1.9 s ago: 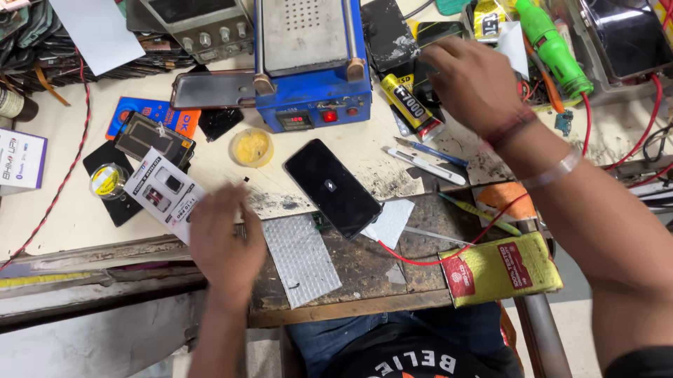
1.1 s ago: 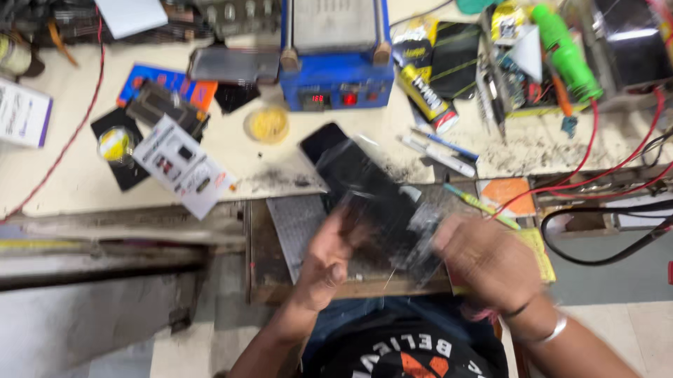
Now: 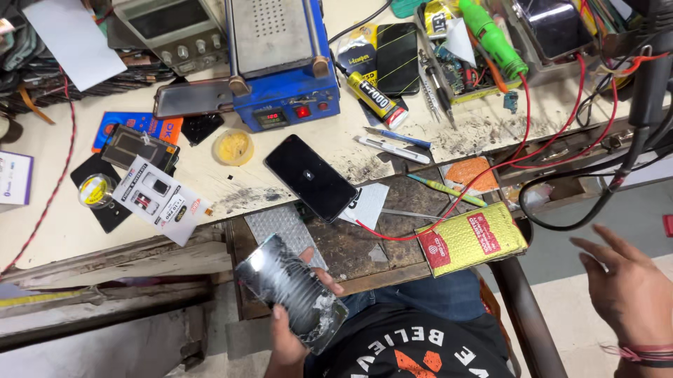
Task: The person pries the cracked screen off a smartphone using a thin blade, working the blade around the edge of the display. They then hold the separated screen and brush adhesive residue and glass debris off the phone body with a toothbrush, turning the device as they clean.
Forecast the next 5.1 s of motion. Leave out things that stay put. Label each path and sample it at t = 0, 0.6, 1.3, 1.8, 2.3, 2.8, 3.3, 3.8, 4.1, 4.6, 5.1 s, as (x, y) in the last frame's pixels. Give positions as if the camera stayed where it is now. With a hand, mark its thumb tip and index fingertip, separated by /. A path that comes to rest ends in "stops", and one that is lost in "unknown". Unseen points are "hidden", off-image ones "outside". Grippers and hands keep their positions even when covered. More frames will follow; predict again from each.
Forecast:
cracked black phone screen: (292, 293) (358, 302) (368, 295) (379, 296) (385, 302) (365, 295) (385, 295) (384, 298) (382, 298) (391, 300) (384, 304)
left hand: (277, 303)/(306, 251) (377, 340)/(377, 278) (384, 331)/(388, 285) (394, 332)/(400, 283) (405, 344)/(404, 284) (363, 317)/(377, 268) (385, 316)/(400, 269) (392, 325)/(404, 282) (392, 321)/(407, 282) (396, 323)/(414, 288) (382, 314)/(398, 270)
right hand: (588, 250)/(584, 236) (382, 323)/(389, 297) (393, 313)/(395, 297) (401, 307)/(396, 291) (401, 300)/(402, 291) (576, 247)/(571, 251) (472, 297)/(468, 277) (404, 319)/(408, 303) (409, 318)/(417, 311) (424, 317)/(411, 306) (556, 269)/(547, 260)

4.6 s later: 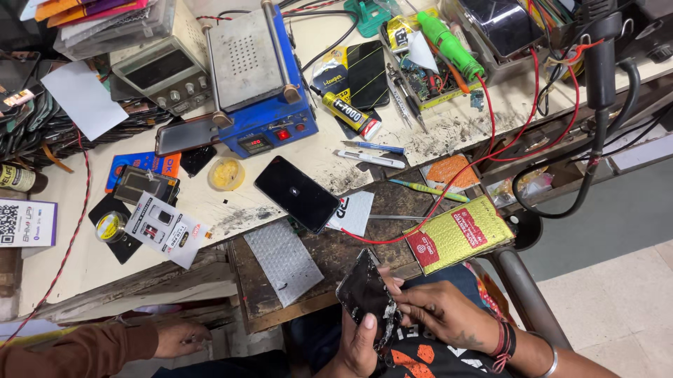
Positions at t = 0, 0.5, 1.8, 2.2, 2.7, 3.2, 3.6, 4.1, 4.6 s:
cracked black phone screen: (368, 295) (359, 299) (405, 295) (386, 303) (372, 306) (375, 326) (382, 302) (378, 292) (381, 295)
left hand: (369, 314)/(387, 282) (356, 307)/(374, 267) (399, 305)/(416, 284) (375, 308)/(395, 278) (362, 310)/(385, 279) (376, 342)/(389, 316) (381, 314)/(401, 295) (380, 300)/(395, 280) (382, 304)/(398, 283)
right hand: (406, 309)/(393, 301) (529, 252)/(521, 244) (431, 295)/(433, 293) (472, 291)/(464, 294) (567, 245)/(571, 231) (407, 341)/(414, 329) (418, 315)/(416, 304) (415, 303)/(406, 290) (416, 303)/(409, 287)

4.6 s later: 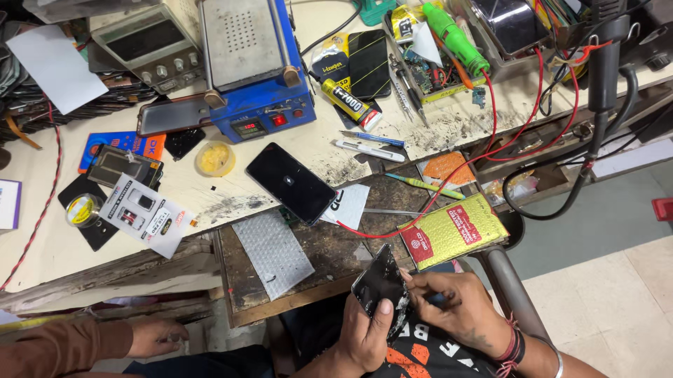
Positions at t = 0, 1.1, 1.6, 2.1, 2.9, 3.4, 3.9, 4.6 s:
cracked black phone screen: (382, 289) (361, 287) (348, 286) (351, 277) (349, 257) (359, 257) (358, 263) (330, 261)
left hand: (387, 298)/(402, 277) (363, 296)/(372, 267) (345, 292)/(356, 257) (353, 285)/(360, 241) (339, 257)/(368, 230) (353, 259)/(379, 234) (350, 260)/(379, 238) (307, 269)/(348, 227)
right hand: (416, 298)/(409, 282) (461, 263)/(453, 254) (579, 216)/(583, 207) (463, 256)/(464, 238) (392, 307)/(376, 282) (401, 310)/(389, 277) (396, 315)/(389, 288) (424, 190)/(428, 179)

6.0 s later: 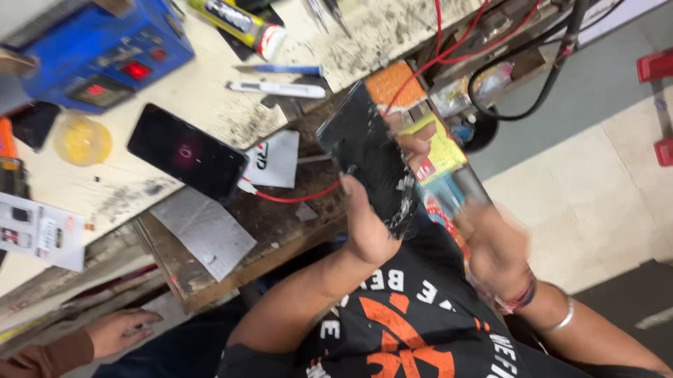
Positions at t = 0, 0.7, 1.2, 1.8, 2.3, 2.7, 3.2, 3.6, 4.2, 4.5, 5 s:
cracked black phone screen: (370, 160) (387, 190) (380, 216) (360, 224) (387, 224) (364, 211) (335, 223) (278, 248) (206, 247) (189, 234) (167, 241)
blue and yellow toothbrush: (454, 205) (487, 150) (484, 143) (433, 211) (431, 150) (417, 129) (407, 137) (397, 161) (340, 264) (312, 258) (325, 270)
left hand: (340, 185)/(392, 123) (345, 178)/(412, 172) (336, 198)/(404, 200) (316, 204)/(381, 201) (354, 233)/(396, 221) (325, 226)/(368, 206) (292, 249)/(337, 214) (234, 259)/(298, 220) (157, 293)/(206, 189) (141, 277)/(192, 176) (122, 292)/(158, 186)
right hand: (466, 218)/(456, 197) (499, 204)/(480, 190) (500, 199)/(482, 184) (478, 198)/(470, 195) (427, 195)/(429, 181) (408, 171)/(401, 166) (389, 173)/(386, 180) (405, 183)/(398, 180) (368, 242)/(370, 244) (348, 237)/(349, 230) (353, 241)/(366, 246)

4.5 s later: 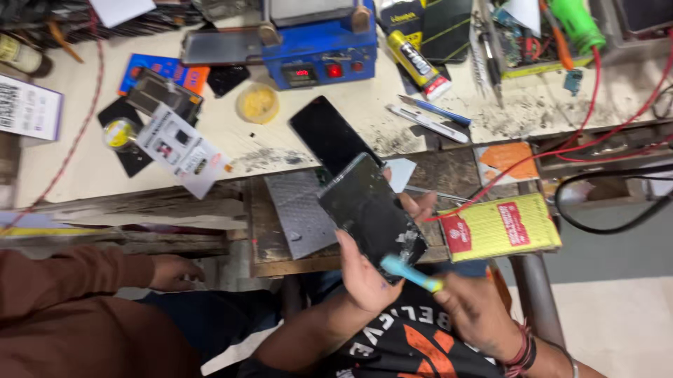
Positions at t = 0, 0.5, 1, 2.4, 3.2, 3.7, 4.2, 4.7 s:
cracked black phone screen: (372, 216) (352, 215) (348, 217) (362, 221) (308, 245) (342, 236) (361, 222) (368, 216)
blue and yellow toothbrush: (424, 280) (431, 296) (446, 282) (439, 245) (441, 225) (395, 255) (393, 283) (389, 288)
left hand: (331, 232)/(385, 175) (307, 237)/(359, 172) (304, 240)/(361, 174) (321, 240)/(374, 182) (268, 261)/(314, 199) (318, 270)/(356, 210) (340, 246)/(377, 201) (349, 233)/(386, 216)
right hand: (451, 277)/(448, 271) (451, 282)/(459, 292) (453, 278)/(458, 284) (453, 275)/(453, 281) (422, 244)/(426, 231) (378, 265)/(385, 240) (395, 249)/(387, 231) (399, 250)/(387, 232)

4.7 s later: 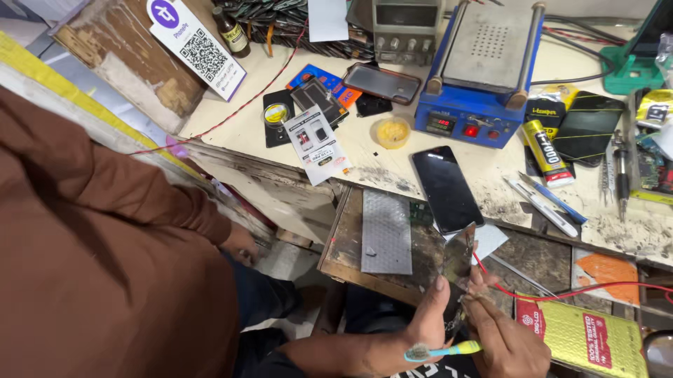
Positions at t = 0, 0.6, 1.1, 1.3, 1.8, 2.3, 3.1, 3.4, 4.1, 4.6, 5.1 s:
cracked black phone screen: (457, 273) (469, 275) (476, 281) (474, 280) (465, 283) (467, 288) (467, 293) (466, 291) (462, 291) (434, 267) (456, 273)
blue and yellow toothbrush: (452, 351) (468, 336) (489, 347) (499, 351) (496, 357) (494, 364) outside outside outside outside outside
left hand: (436, 279)/(476, 281) (452, 287)/(486, 283) (458, 297)/(489, 276) (455, 294)/(487, 281) (444, 285)/(480, 269) (444, 284)/(488, 277) (443, 284)/(495, 274) (442, 281)/(481, 270) (436, 275)/(482, 264) (400, 259)/(457, 237) (427, 269)/(480, 249)
right hand: (474, 320)/(472, 296) (489, 328)/(479, 295) (484, 325)/(489, 308) (487, 331)/(488, 314) (478, 331)/(469, 311) (485, 345)/(481, 328) (481, 349)/(491, 327) (468, 357)/(474, 331) (482, 372)/(491, 365) outside (462, 359)/(471, 332)

